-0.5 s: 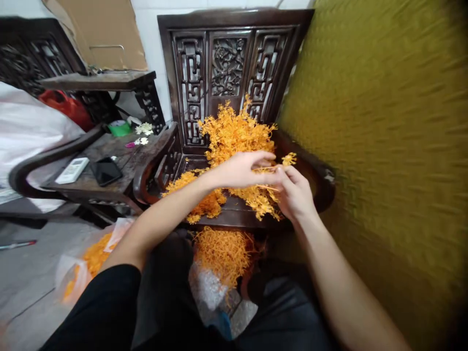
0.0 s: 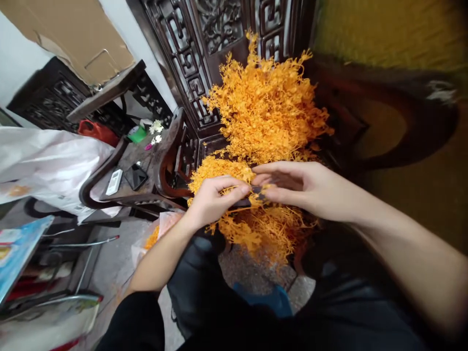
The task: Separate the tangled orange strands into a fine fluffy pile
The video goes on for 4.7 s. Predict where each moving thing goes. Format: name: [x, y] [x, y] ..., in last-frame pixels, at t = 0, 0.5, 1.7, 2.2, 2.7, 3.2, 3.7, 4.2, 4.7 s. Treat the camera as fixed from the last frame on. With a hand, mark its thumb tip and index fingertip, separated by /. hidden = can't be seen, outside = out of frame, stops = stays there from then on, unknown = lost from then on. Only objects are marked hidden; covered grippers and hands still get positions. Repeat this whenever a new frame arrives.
branching orange sprig: [247, 216] [235, 220] [223, 212] [223, 206] [226, 213] [242, 201] [208, 176] [241, 189] [230, 185]
left hand: [250, 187]/[250, 194] [238, 188]/[237, 199] [210, 184]/[213, 193] [210, 175]/[211, 181] [225, 180]/[218, 180] [233, 185]/[222, 187] [194, 164]/[182, 174] [239, 183]/[229, 190] [215, 169]/[214, 160]
right hand: [258, 196]/[250, 177] [281, 143]/[285, 137] [290, 133]/[297, 151] [231, 197]/[258, 208] [258, 165]/[247, 169] [245, 178]/[249, 187] [273, 172]/[272, 180] [241, 185]/[256, 202] [244, 186]/[237, 195]

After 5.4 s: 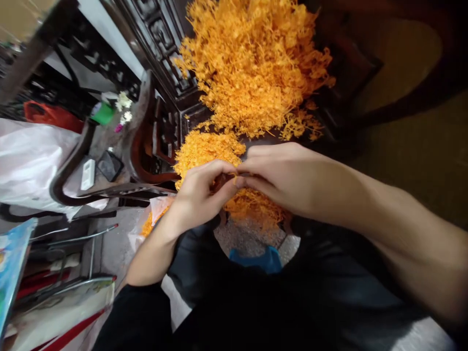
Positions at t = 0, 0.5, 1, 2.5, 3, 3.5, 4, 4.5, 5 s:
branching orange sprig: [238, 187] [247, 187] [217, 146] [172, 177] [123, 183] [129, 183] [205, 175] [232, 184] [240, 188]
left hand: [245, 183]/[237, 181] [247, 174]/[238, 189] [203, 133]/[189, 164] [131, 132]/[120, 120] [70, 158]/[41, 149] [67, 161]/[44, 152] [142, 128]/[169, 119] [241, 169]/[233, 160] [239, 172]/[230, 162]

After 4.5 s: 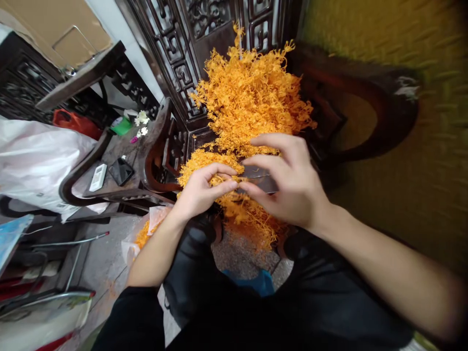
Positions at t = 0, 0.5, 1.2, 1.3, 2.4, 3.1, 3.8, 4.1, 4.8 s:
branching orange sprig: [233, 195] [238, 199] [263, 208] [282, 207] [247, 200] [254, 221] [254, 205] [251, 200] [250, 203]
left hand: [240, 183]/[235, 176] [239, 186]/[232, 178] [188, 145]/[190, 151] [172, 139]/[176, 143] [241, 184]/[246, 180] [197, 155]/[197, 150] [234, 193]/[235, 165] [243, 197]/[240, 191] [244, 195]/[243, 196]
right hand: [241, 184]/[238, 165] [233, 192]/[234, 182] [250, 177]/[259, 191] [258, 170]/[266, 184] [237, 195]/[246, 199] [230, 201]/[237, 209] [237, 192]/[243, 189] [242, 183]/[254, 179] [238, 195]/[257, 202]

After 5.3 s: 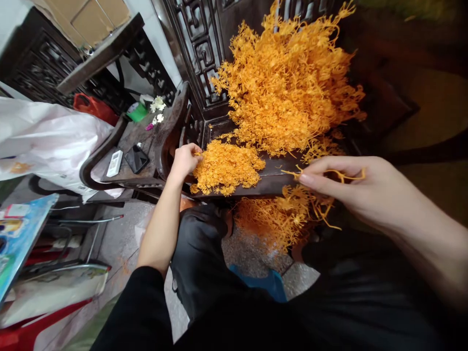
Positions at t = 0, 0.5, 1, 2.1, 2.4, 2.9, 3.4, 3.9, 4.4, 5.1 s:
branching orange sprig: [307, 195] [300, 194] [295, 190] [253, 194] [249, 197] [296, 193] [281, 205] [268, 194] [275, 200] [339, 239]
left hand: [202, 159]/[202, 154] [203, 152]/[206, 144] [274, 184]/[275, 185] [267, 184]/[261, 180] [261, 187]/[258, 181] [216, 155]/[214, 153] [208, 158]/[209, 146] [244, 179]/[262, 155] [260, 192]/[298, 175] [215, 153]/[211, 140]
right hand: [296, 179]/[301, 183] [292, 170]/[290, 168] [302, 163]/[306, 160] [266, 186]/[257, 186] [266, 186]/[278, 203] [295, 179]/[302, 198] [284, 184]/[288, 201] [263, 189]/[268, 183] [280, 188]/[283, 196] [301, 213]/[297, 214]

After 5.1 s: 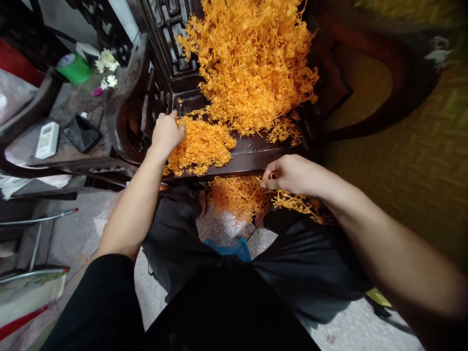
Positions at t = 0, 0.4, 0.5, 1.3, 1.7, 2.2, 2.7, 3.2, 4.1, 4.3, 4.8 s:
branching orange sprig: [292, 201] [279, 176] [273, 171] [244, 171] [245, 174] [255, 178] [251, 175] [260, 173] [264, 168] [264, 166] [297, 157]
left hand: [186, 129]/[181, 114] [197, 124]/[193, 108] [224, 131]/[226, 117] [249, 161]/[243, 163] [247, 172]/[241, 162] [247, 169]/[256, 160] [235, 152]/[228, 146] [185, 128]/[190, 116] [261, 148]/[254, 154] [267, 146]/[248, 154] [213, 106]/[196, 123]
right hand: [265, 184]/[262, 185] [263, 156]/[258, 157] [263, 145]/[256, 147] [240, 169]/[237, 171] [239, 167]/[243, 176] [244, 164]/[259, 181] [242, 162]/[251, 174] [253, 157]/[260, 171] [259, 156]/[250, 158] [262, 154]/[253, 159] [296, 140]/[290, 141]

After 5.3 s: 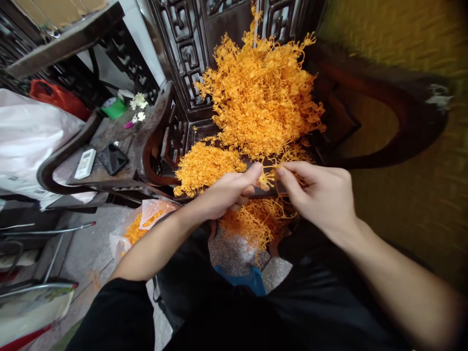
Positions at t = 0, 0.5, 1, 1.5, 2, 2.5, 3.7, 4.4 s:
branching orange sprig: [276, 181] [300, 169] [278, 189] [266, 179] [280, 184] [267, 184] [273, 218] [269, 194]
left hand: [268, 172]/[260, 191] [276, 202]/[269, 218] [246, 166]/[250, 173] [243, 144]/[237, 167] [237, 146]/[246, 155] [257, 158]/[251, 169] [257, 156]/[254, 172] [265, 168]/[259, 173]
right hand: [281, 171]/[274, 171] [314, 144]/[309, 151] [283, 166]/[279, 174] [275, 163]/[274, 173] [291, 156]/[286, 167] [253, 184]/[250, 180] [251, 196]/[249, 200] [261, 180]/[257, 188]

